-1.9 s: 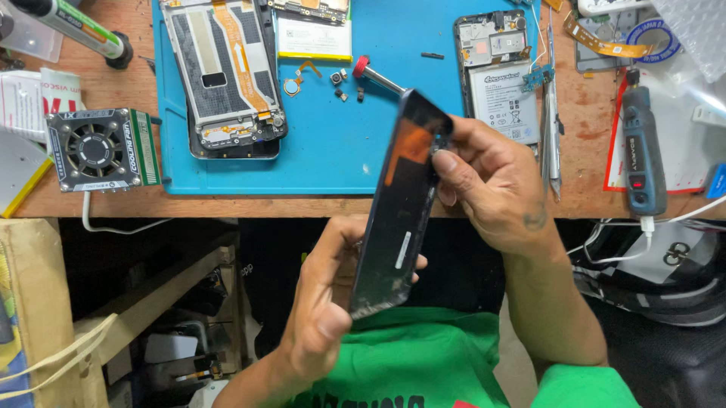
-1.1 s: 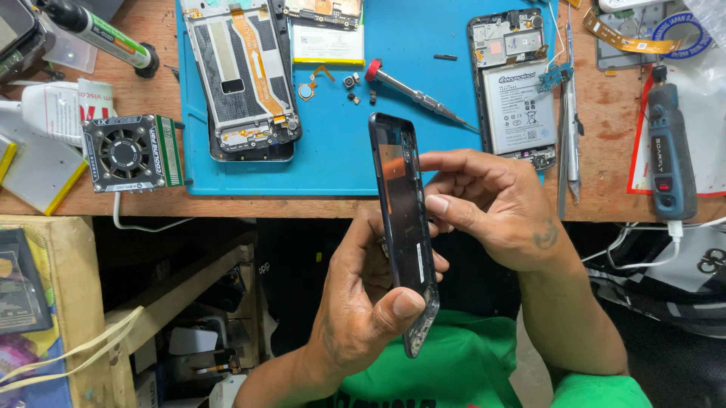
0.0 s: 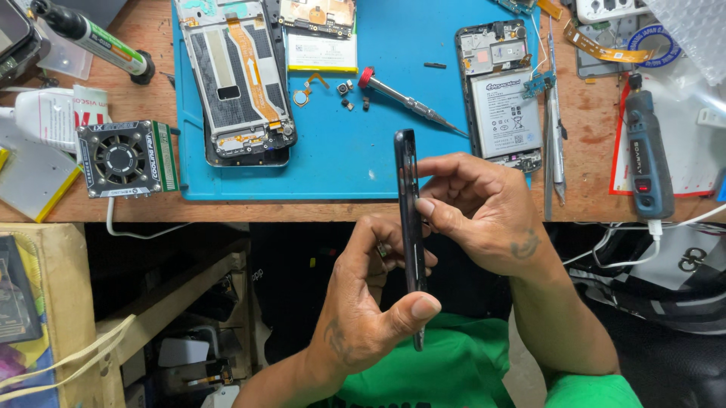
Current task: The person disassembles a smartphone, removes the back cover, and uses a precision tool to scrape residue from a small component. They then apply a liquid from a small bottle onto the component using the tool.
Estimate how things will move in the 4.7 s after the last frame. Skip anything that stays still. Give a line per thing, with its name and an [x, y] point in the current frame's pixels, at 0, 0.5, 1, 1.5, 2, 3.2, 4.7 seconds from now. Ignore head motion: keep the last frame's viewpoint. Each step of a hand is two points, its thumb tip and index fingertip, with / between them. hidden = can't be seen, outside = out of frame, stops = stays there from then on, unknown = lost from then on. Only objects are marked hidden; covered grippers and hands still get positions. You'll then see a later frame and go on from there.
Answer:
black phone back cover: [411, 236] [377, 170] [377, 164] [378, 163] [378, 165] [370, 159] [389, 176]
black phone body with screen: [499, 100] [499, 100] [499, 100] [499, 100] [499, 100] [507, 94] [443, 152]
white phone battery: [505, 114] [505, 114] [505, 114] [505, 114] [522, 105] [585, 31] [585, 31]
small blue circuit board with wire: [539, 83] [539, 83] [611, 43] [579, 54] [595, 46] hidden hidden
left hand: [428, 311]/[412, 252] [403, 232]/[384, 183] [401, 227]/[389, 181] [401, 226]/[384, 169] [400, 228]/[381, 171] [358, 214]/[380, 162] [415, 239]/[382, 166]
right hand: [423, 204]/[412, 169] [548, 100]/[593, 57] [575, 73]/[627, 38] [545, 91]/[585, 74] [499, 121]/[563, 64] [473, 141]/[548, 86] [450, 185]/[485, 145]

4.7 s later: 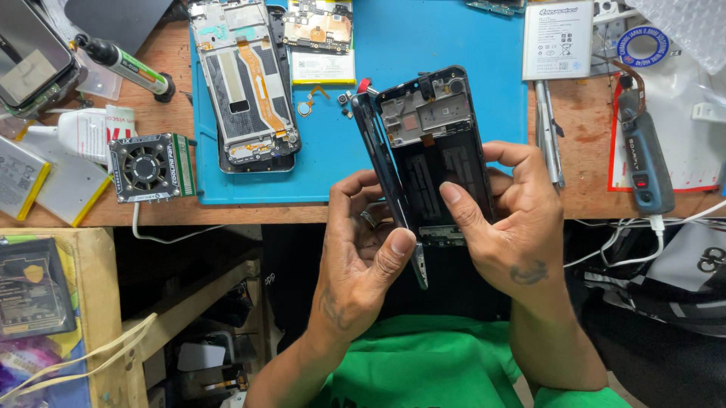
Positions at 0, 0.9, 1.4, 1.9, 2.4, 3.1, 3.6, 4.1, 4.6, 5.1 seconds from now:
black phone back cover: [386, 181] [392, 180] [379, 176] [345, 194] [360, 226] [342, 224] [355, 233] [351, 241] [380, 241] [391, 226]
black phone body with screen: [440, 159] [407, 176] [389, 179] [377, 195] [360, 228] [343, 226] [370, 234] [365, 242] [382, 243] [395, 228]
left hand: [409, 236]/[382, 174] [406, 230]/[381, 168] [391, 230]/[386, 180] [378, 238]/[382, 188] [373, 232]/[380, 220] [366, 216]/[364, 207] [325, 232]/[348, 189] [327, 241]/[345, 199] [349, 223]/[364, 194] [379, 215]/[381, 197]
right hand: [447, 189]/[477, 150] [421, 225]/[427, 170] [397, 245]/[403, 177] [395, 222]/[414, 170] [404, 229]/[401, 217] [382, 234]/[386, 215] [391, 245]/[395, 214] [383, 257]/[384, 198] [402, 201]/[388, 184] [417, 187]/[407, 183]

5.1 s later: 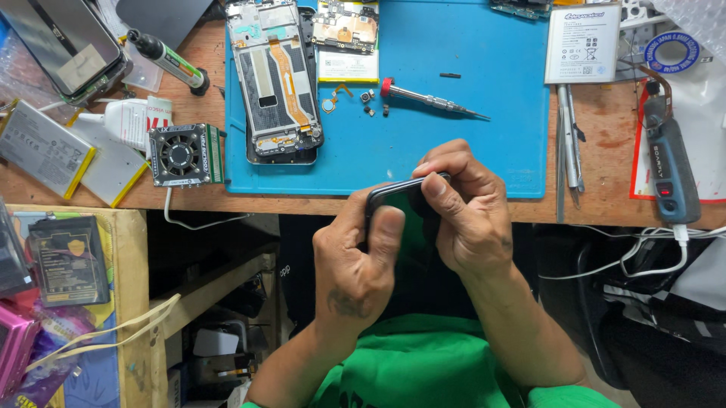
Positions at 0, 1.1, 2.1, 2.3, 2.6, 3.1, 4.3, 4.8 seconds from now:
black phone back cover: [406, 221] [353, 207] [358, 213] [358, 213] [361, 212] [359, 217] stops
black phone body with screen: [411, 224] [353, 209] [358, 215] [358, 215] [361, 214] [359, 219] stops
left hand: [393, 209]/[398, 193] [371, 194]/[372, 178] [377, 200]/[379, 188] [381, 199]/[383, 189] [384, 197]/[385, 189] [378, 207]/[379, 190] [377, 206]/[367, 187] [370, 207]/[364, 189]
right hand: [432, 185]/[424, 181] [401, 230]/[423, 207] [397, 233]/[407, 204] [398, 233]/[408, 207] [400, 233]/[411, 204] [400, 241]/[418, 202] [399, 244]/[411, 216] [399, 249]/[423, 207]

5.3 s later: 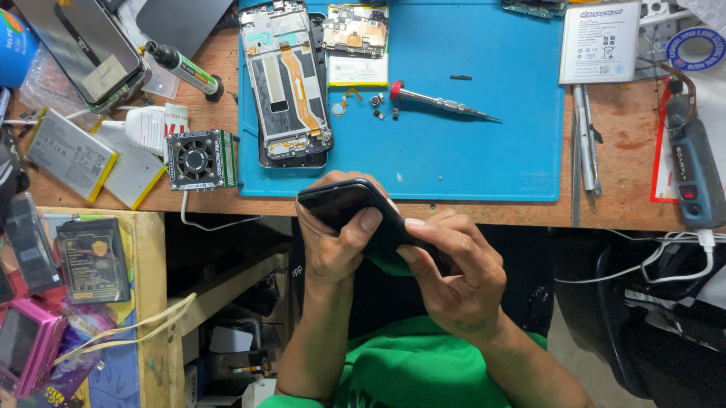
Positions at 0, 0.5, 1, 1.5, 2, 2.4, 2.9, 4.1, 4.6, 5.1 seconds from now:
black phone back cover: [365, 226] [364, 224] [364, 221] [365, 221] [367, 215] [390, 218] [415, 197] [440, 188] [432, 186] [424, 189]
black phone body with screen: [365, 228] [364, 226] [364, 223] [365, 223] [367, 218] [406, 216] [427, 196] [441, 190] [432, 189] [424, 192]
left hand: [375, 214]/[372, 197] [375, 213]/[371, 193] [376, 201]/[374, 191] [380, 201]/[376, 192] [383, 187]/[382, 180] [406, 240]/[372, 160] [408, 205]/[416, 167] [411, 218]/[435, 180] [417, 203]/[418, 182] [420, 200]/[421, 183]
right hand: [400, 253]/[409, 228] [400, 251]/[410, 224] [401, 245]/[412, 216] [404, 246]/[414, 218] [408, 238]/[429, 195] [438, 210]/[435, 173] [457, 197]/[516, 116] [449, 195]/[450, 180] [451, 188]/[453, 171] [435, 197]/[436, 180]

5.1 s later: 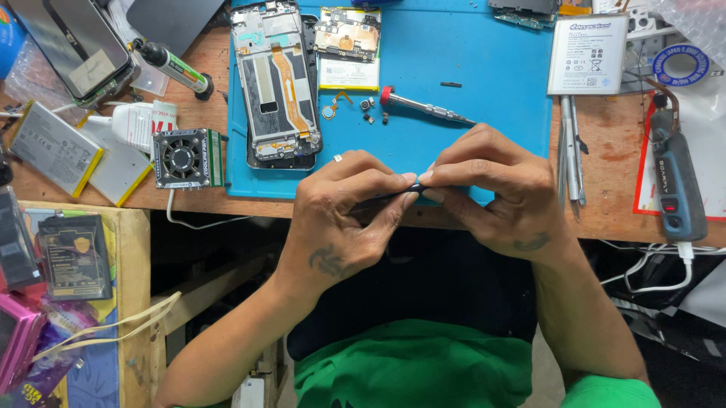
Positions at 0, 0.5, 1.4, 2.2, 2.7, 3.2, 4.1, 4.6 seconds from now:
black phone back cover: [415, 188] [428, 156] [418, 160] [419, 156] [441, 167] [419, 168] [407, 189] [480, 158]
black phone body with screen: [415, 190] [428, 156] [418, 160] [419, 156] [455, 165] [440, 165] [431, 188] [489, 158]
left hand: [411, 198]/[413, 181] [382, 174]/[374, 156] [385, 190]/[375, 171] [392, 190]/[382, 172] [433, 260]/[428, 172] [422, 218]/[414, 170] [396, 161]/[384, 99] [455, 264]/[458, 203]
right hand: [426, 196]/[427, 179] [456, 198]/[465, 139] [443, 203]/[478, 159] [447, 194]/[476, 146] [450, 214]/[474, 124] [429, 227]/[469, 126] [411, 254]/[464, 144] [472, 218]/[496, 125]

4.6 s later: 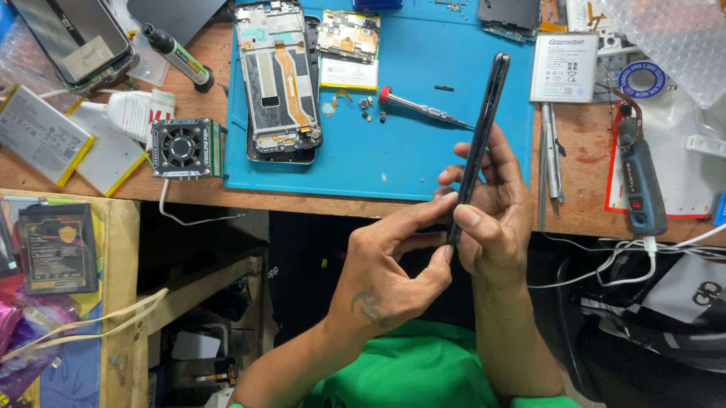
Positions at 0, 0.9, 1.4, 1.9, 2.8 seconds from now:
black phone back cover: [473, 153] [459, 156] [439, 171] [419, 167] [427, 50]
black phone body with screen: [481, 153] [479, 156] [457, 171] [488, 155] [552, 124]
left hand: [450, 250]/[454, 193] [435, 243]/[436, 166] [443, 157]/[432, 94] [407, 148]/[406, 98] [425, 1]/outside
right hand: [465, 208]/[484, 127] [461, 208]/[476, 128] [452, 235]/[469, 146] [540, 203]/[482, 159] [562, 135]/[580, 93]

